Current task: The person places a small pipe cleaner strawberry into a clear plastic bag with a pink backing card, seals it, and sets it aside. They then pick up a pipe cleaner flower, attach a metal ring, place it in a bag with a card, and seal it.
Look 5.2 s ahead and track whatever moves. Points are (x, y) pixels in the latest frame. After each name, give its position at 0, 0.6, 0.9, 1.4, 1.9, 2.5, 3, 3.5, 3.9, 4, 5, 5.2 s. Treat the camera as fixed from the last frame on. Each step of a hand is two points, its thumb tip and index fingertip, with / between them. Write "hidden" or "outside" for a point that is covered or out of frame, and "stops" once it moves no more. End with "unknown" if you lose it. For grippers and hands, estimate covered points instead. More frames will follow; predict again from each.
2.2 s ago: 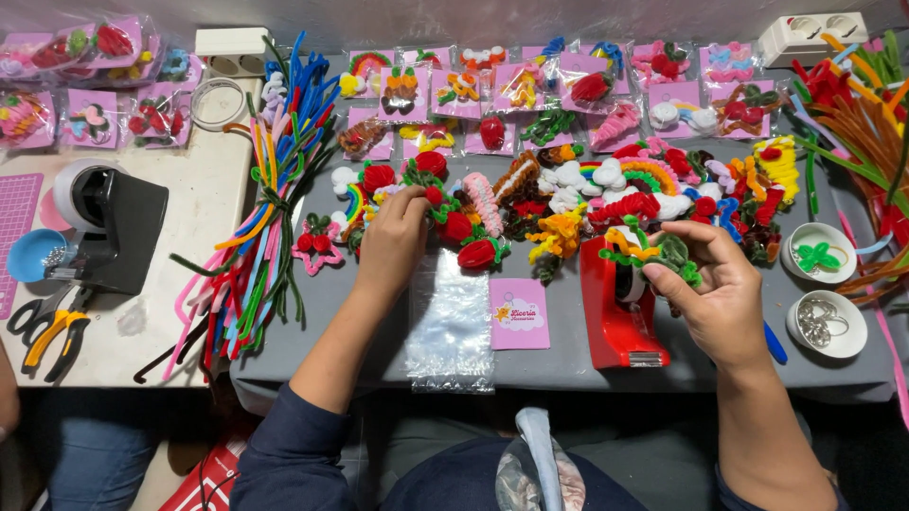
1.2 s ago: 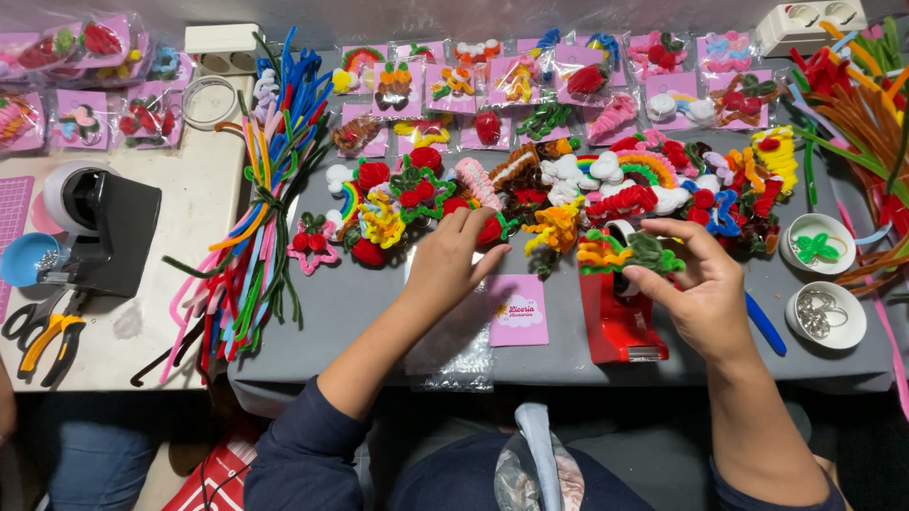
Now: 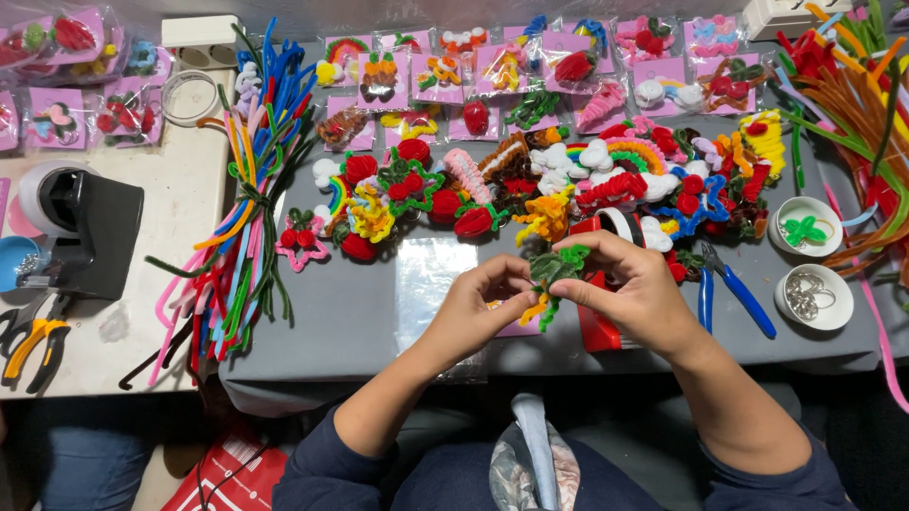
green and orange pipe cleaner flower keychain: (551, 275) (528, 289) (526, 299) (524, 312) (517, 298) (527, 297) (532, 289) (527, 284) (530, 283) (529, 286) (518, 301) (517, 302)
left hand: (535, 300)/(536, 278) (521, 293)/(533, 266) (512, 292)/(539, 258) (509, 299)/(545, 292) (509, 296)/(535, 278) (512, 290)/(546, 278) (516, 277)/(546, 258) (510, 273)/(542, 252) (513, 275)/(539, 249) (515, 278)/(538, 251) (496, 269)/(517, 269) (497, 270)/(516, 272)
right hand: (558, 290)/(555, 246) (559, 292)/(544, 256) (551, 285)/(539, 275) (553, 273)/(537, 270) (554, 284)/(542, 266) (548, 304)/(546, 303) (556, 321)/(557, 296) (569, 381)/(602, 391) (536, 310)/(541, 290) (529, 303)/(533, 278) (537, 312)/(541, 310) (530, 312)/(533, 314)

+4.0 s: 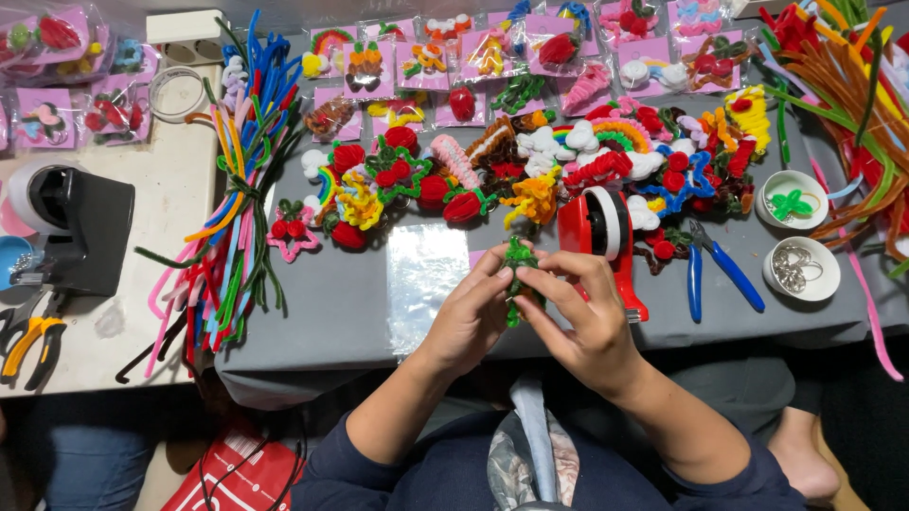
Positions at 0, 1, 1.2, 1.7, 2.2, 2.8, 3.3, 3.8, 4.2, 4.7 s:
green and orange pipe cleaner flower keychain: (518, 277) (508, 292) (506, 294) (501, 291) (500, 291) (489, 285) (494, 276) (498, 273) (501, 279) (506, 280)
left hand: (504, 270)/(528, 242) (485, 262)/(507, 261) (486, 263)/(506, 264) (479, 265)/(485, 261) (475, 269)/(479, 263) (466, 258)/(472, 252) (480, 273)/(473, 250) (495, 286)/(471, 273) (499, 293)/(472, 281) (487, 281)/(483, 273)
right hand: (518, 294)/(520, 268) (527, 303)/(530, 301) (519, 303)/(522, 304) (508, 312)/(523, 291) (510, 307)/(514, 299) (520, 306)/(519, 296) (523, 304)/(521, 297) (514, 287)/(520, 283) (528, 287)/(525, 284) (521, 298)/(528, 292)

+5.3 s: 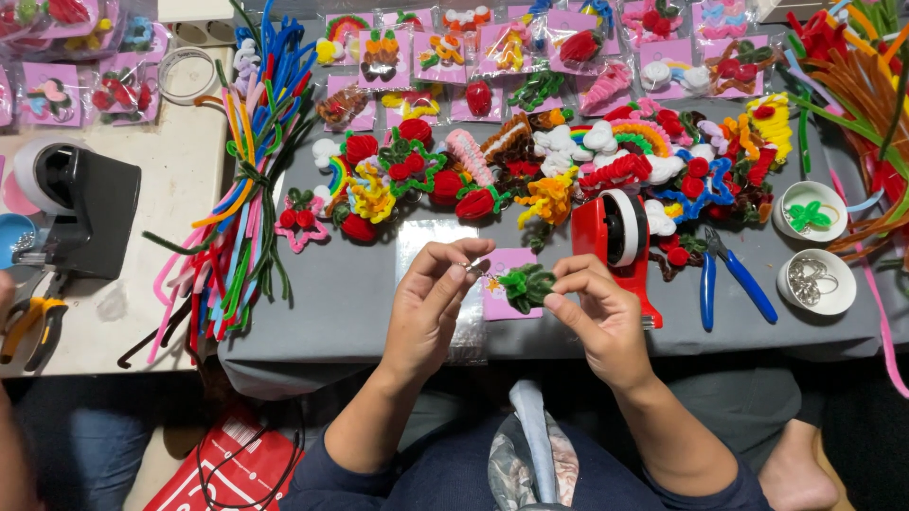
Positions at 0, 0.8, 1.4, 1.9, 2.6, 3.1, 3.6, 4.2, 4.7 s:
green and orange pipe cleaner flower keychain: (527, 287) (529, 307) (412, 311) (343, 313) (377, 309) (414, 304) (435, 294) (437, 290) (431, 295)
clear plastic bag with pink backing card: (511, 284) (511, 284) (509, 285) (513, 288) (537, 266) (621, 180) (558, 186) (555, 209) (547, 205)
left hand: (462, 263)/(467, 262) (528, 272)/(531, 267) (403, 240)/(399, 233) (421, 273)/(401, 253) (418, 261)/(412, 248) (449, 260)/(457, 264) (480, 246)/(487, 246) (479, 248)/(484, 237) (476, 242)/(484, 230)
right hand: (550, 297)/(553, 298) (526, 287)/(521, 269) (504, 292)/(537, 249) (510, 292)/(545, 251) (543, 266)/(544, 222) (645, 199)/(698, 149) (583, 194)/(603, 146) (582, 211)/(596, 161) (577, 206)/(584, 166)

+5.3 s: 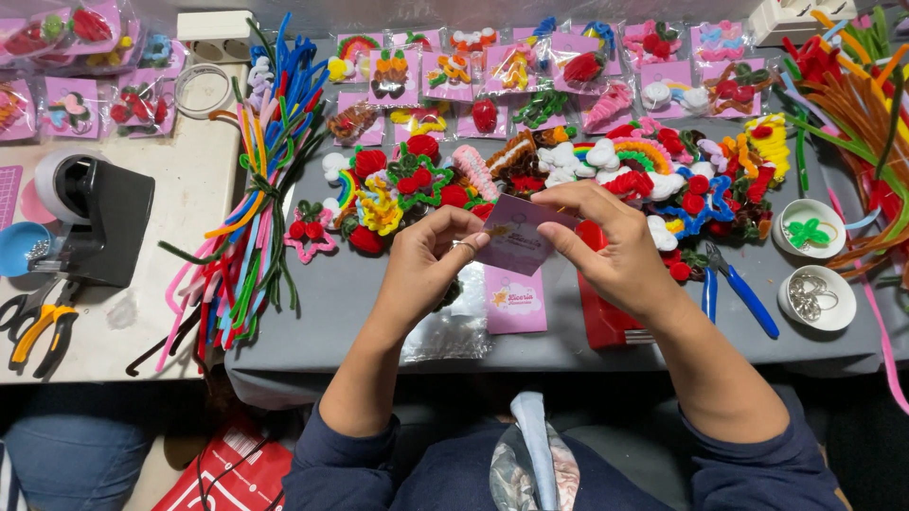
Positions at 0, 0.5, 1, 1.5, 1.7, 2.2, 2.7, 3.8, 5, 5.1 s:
green and orange pipe cleaner flower keychain: (446, 291) (472, 221) (511, 219) (548, 218) (561, 223) (595, 237) (597, 240) (622, 220) (614, 237) (624, 222)
clear plastic bag with pink backing card: (524, 236) (528, 230) (508, 240) (532, 263) (531, 263) (512, 250) (517, 268) (506, 285) stops
left hand: (487, 239)/(488, 231) (452, 217)/(449, 219) (501, 234)/(484, 193) (530, 250)/(530, 217) (523, 249)/(517, 176) (503, 239)/(493, 187) (511, 262)/(520, 254) (505, 273)/(505, 266) (517, 271)/(522, 262) (514, 274)/(519, 264)
right hand: (545, 223)/(535, 195) (562, 215)/(549, 197) (544, 224)/(537, 200) (516, 241)/(502, 222) (527, 210)/(527, 225) (541, 222)/(541, 210) (544, 227)/(536, 216) (586, 162)/(579, 168) (557, 227)/(559, 227) (572, 210)/(571, 209)

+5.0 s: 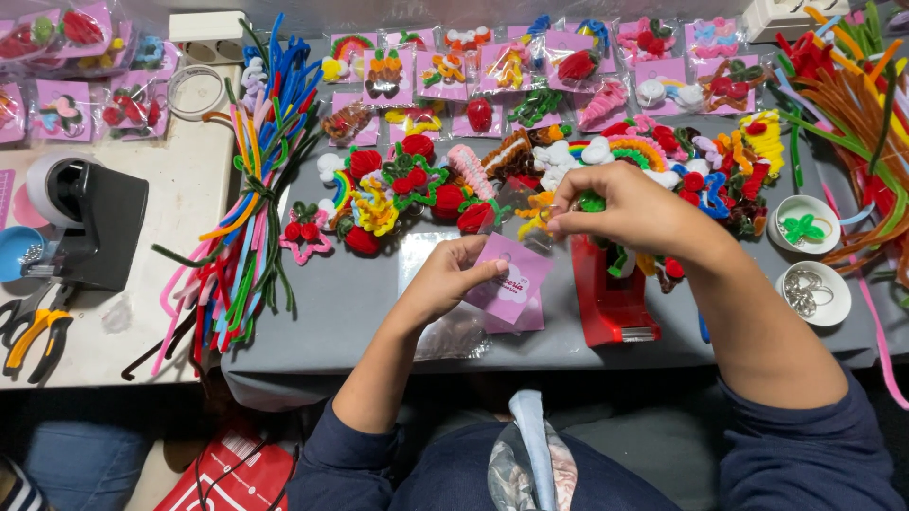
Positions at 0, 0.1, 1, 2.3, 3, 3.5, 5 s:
green and orange pipe cleaner flower keychain: (608, 234) (618, 219) (573, 214) (547, 249) (545, 233) (543, 249) (505, 287)
clear plastic bag with pink backing card: (506, 278) (505, 282) (512, 296) (506, 295) (507, 298) (494, 303) (487, 316)
left hand: (512, 270)/(517, 260) (509, 272)/(514, 262) (516, 287)/(525, 276) (511, 283)/(520, 268) (511, 286)/(520, 271) (500, 292)/(513, 268) (491, 257)/(519, 263)
right hand: (551, 225)/(553, 224) (565, 207)/(564, 207) (552, 157)/(535, 164) (562, 215)/(551, 185) (575, 201)/(570, 163) (566, 219)/(553, 189) (512, 301)/(492, 277)

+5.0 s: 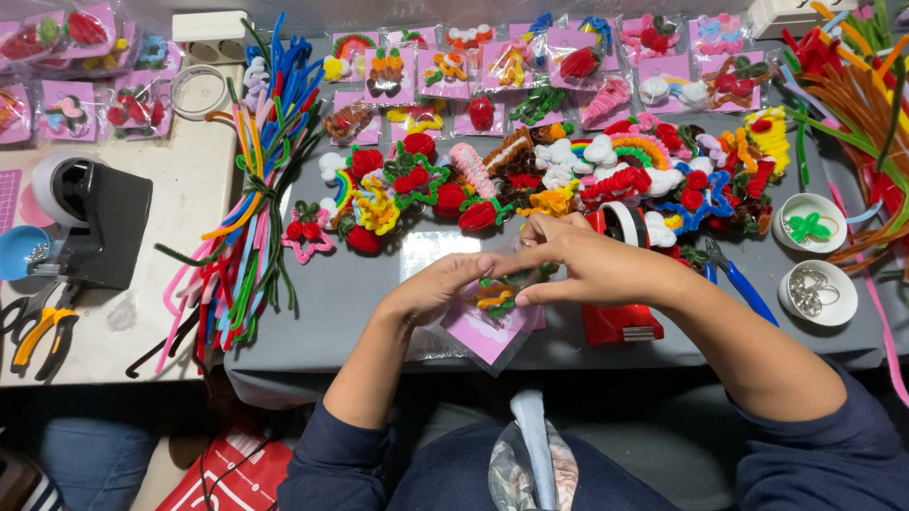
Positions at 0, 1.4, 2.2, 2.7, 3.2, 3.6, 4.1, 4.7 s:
green and orange pipe cleaner flower keychain: (507, 288) (512, 302) (506, 276) (504, 301) (511, 313) (515, 318) (508, 304) (504, 287)
left hand: (493, 258)/(522, 263) (511, 291)/(527, 270) (502, 283)/(521, 268) (508, 287)/(531, 264) (504, 301)/(518, 290) (507, 302)/(511, 299) (502, 282)/(518, 282) (494, 269)/(510, 269)
right hand: (515, 302)/(495, 278) (523, 278)/(539, 275) (531, 260)/(525, 260) (526, 285)/(522, 287) (533, 284)/(509, 296) (537, 299)/(501, 300) (533, 286)/(533, 285) (519, 254)/(511, 257)

